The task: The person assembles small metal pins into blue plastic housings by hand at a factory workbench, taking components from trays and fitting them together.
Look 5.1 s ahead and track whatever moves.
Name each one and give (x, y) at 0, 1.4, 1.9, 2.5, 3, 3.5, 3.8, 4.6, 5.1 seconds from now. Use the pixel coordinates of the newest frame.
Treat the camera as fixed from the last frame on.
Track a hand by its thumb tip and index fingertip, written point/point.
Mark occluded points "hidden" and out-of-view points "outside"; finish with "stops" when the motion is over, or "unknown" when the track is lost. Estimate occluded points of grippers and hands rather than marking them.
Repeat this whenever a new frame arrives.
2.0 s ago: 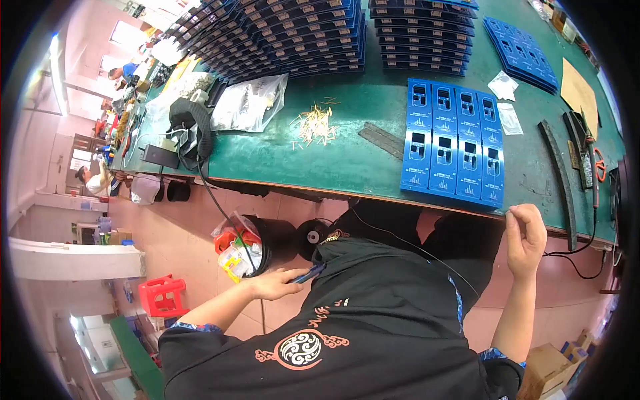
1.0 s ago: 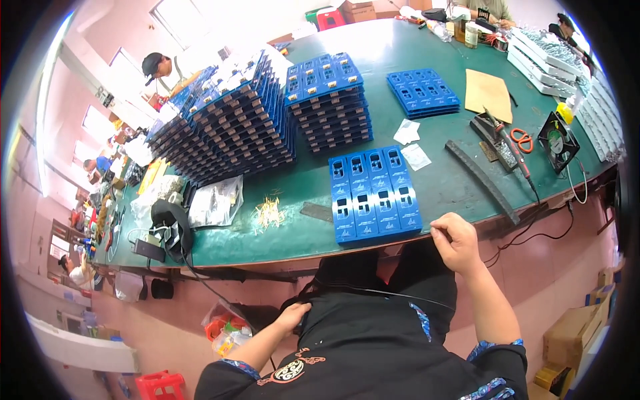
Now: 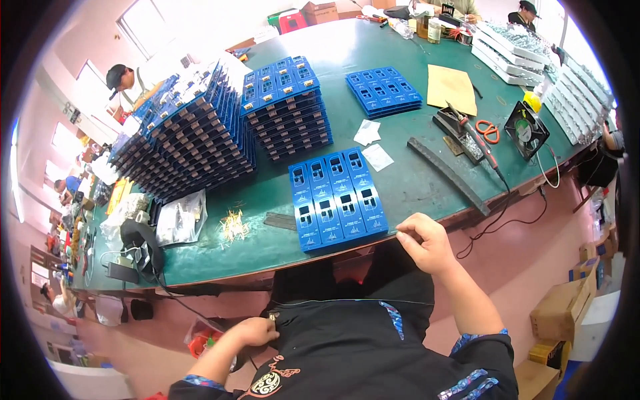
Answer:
blue panel with eight cutouts: (337, 198) (338, 199) (341, 202) (339, 199) (338, 198) (338, 183) (327, 135) (274, 64) (279, 71)
left hand: (277, 337)/(271, 332) (305, 234)/(299, 239) (299, 187)/(297, 197) (304, 224)/(302, 220) (305, 229)/(298, 214) (307, 228)/(292, 193) (285, 193)/(275, 158) (236, 73)/(259, 75) (241, 83)/(264, 84)
right hand: (403, 237)/(402, 232) (382, 207)/(391, 220) (368, 165)/(374, 179) (377, 202)/(380, 202) (378, 203)/(377, 199) (383, 194)/(382, 191) (392, 180)/(387, 147) (321, 66)/(317, 67) (317, 78)/(314, 78)

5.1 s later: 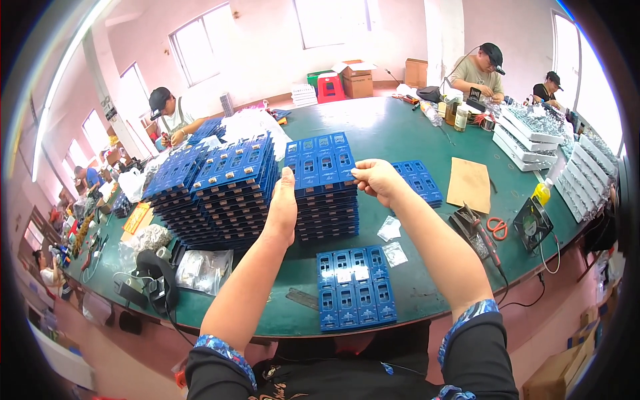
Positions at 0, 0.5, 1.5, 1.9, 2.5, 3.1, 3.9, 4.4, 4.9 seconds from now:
blue panel with eight cutouts: (320, 161) (317, 160) (317, 166) (311, 170) stops
left hand: (286, 170)/(305, 171) (285, 170)/(299, 171) (287, 176)/(300, 178) (335, 290)/(338, 270) (335, 342)/(344, 363) (263, 295)/(264, 285) (236, 295)/(235, 291) (235, 296)/(232, 292) (239, 294)/(243, 291)
right hand: (352, 172)/(349, 171) (350, 172)/(348, 173) (350, 176)/(349, 176) (384, 194)/(377, 190) (294, 310)/(283, 303) (278, 283)/(266, 279) (269, 300)/(258, 300) (273, 302)/(272, 298) (269, 292)/(264, 288)

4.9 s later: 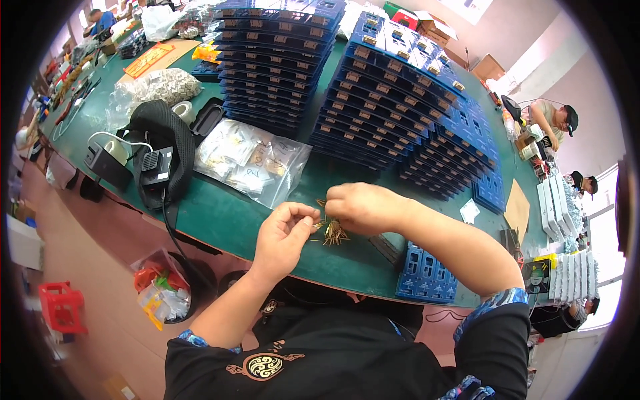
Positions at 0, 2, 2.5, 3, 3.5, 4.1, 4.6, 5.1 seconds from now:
bunch of small gold pins: (328, 227) (305, 236) (336, 215) (365, 234) (375, 230) (380, 235) (382, 235) (388, 249)
left hand: (309, 217)/(314, 214) (287, 210)/(312, 219) (325, 191)/(359, 196) (365, 208)/(373, 214) (379, 216)/(384, 214) (387, 220)/(389, 218) (384, 217)/(390, 219) (395, 229)/(402, 237)
right hand: (342, 225)/(338, 217) (346, 210)/(339, 203) (349, 224)/(339, 214) (381, 210)/(380, 209) (429, 213)/(429, 213) (417, 219)/(419, 218) (420, 224)/(419, 217) (406, 228)/(403, 218)

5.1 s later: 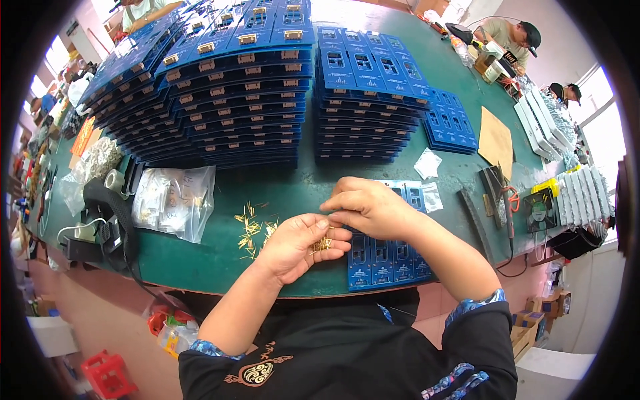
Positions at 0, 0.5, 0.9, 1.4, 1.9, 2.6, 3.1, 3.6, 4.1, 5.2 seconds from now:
right hand: (338, 214)/(331, 205) (336, 213)/(337, 210) (340, 220)/(330, 208) (370, 200)/(362, 194) (358, 213)/(353, 205) (361, 194)/(362, 194) (360, 196)/(361, 194) (367, 203)/(363, 196) (369, 206)/(362, 197) (358, 209)/(361, 207)

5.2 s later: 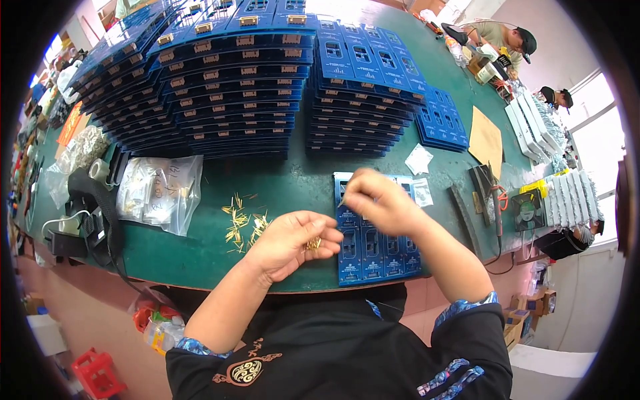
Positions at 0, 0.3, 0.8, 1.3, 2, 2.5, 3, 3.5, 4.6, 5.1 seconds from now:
bunch of small gold pins: (313, 243) (308, 233) (305, 230) (305, 234) (312, 236) (306, 231) stops
left hand: (322, 221)/(334, 226) (315, 215)/(324, 211) (309, 213)/(320, 208) (308, 209)/(320, 210) (307, 199)/(328, 215) (309, 207)/(323, 209) (310, 212)/(320, 210) (311, 210)/(317, 208) (303, 202)/(314, 213) (302, 200)/(314, 213)
right hand: (349, 203)/(352, 200) (360, 187)/(364, 187) (360, 188)/(363, 187) (355, 193)/(358, 189) (333, 213)/(330, 201) (362, 182)/(364, 183) (356, 196)/(360, 194) (355, 196)/(355, 192) (358, 207)/(353, 199) (357, 206)/(354, 199)

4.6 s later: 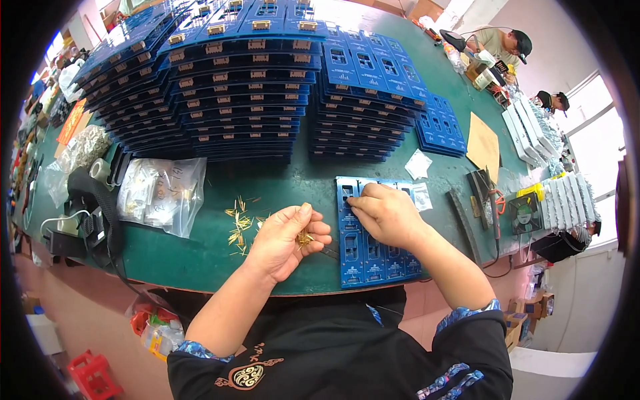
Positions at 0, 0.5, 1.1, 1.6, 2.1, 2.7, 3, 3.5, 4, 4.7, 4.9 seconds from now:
bunch of small gold pins: (304, 239) (305, 237) (310, 243) (308, 235) (310, 239) (309, 240) (309, 239) (312, 248) (317, 248) (328, 231) (328, 230)
left hand: (306, 206)/(317, 216) (306, 204)/(317, 216) (314, 206)/(325, 221) (309, 209)/(321, 213) (315, 213)/(325, 216) (315, 214)/(326, 216) (316, 215)/(325, 217) (320, 223)/(332, 226) (326, 225)/(337, 229) (337, 209)/(342, 210) (335, 210)/(341, 210)
right hand: (360, 211)/(355, 203) (359, 210)/(355, 203) (334, 221)/(334, 213) (354, 199)/(356, 198) (352, 202)/(353, 199) (355, 204)/(354, 199) (357, 211)/(351, 203) (335, 226)/(320, 210) (354, 233)/(338, 219) (375, 193)/(375, 192) (374, 194)/(375, 194)

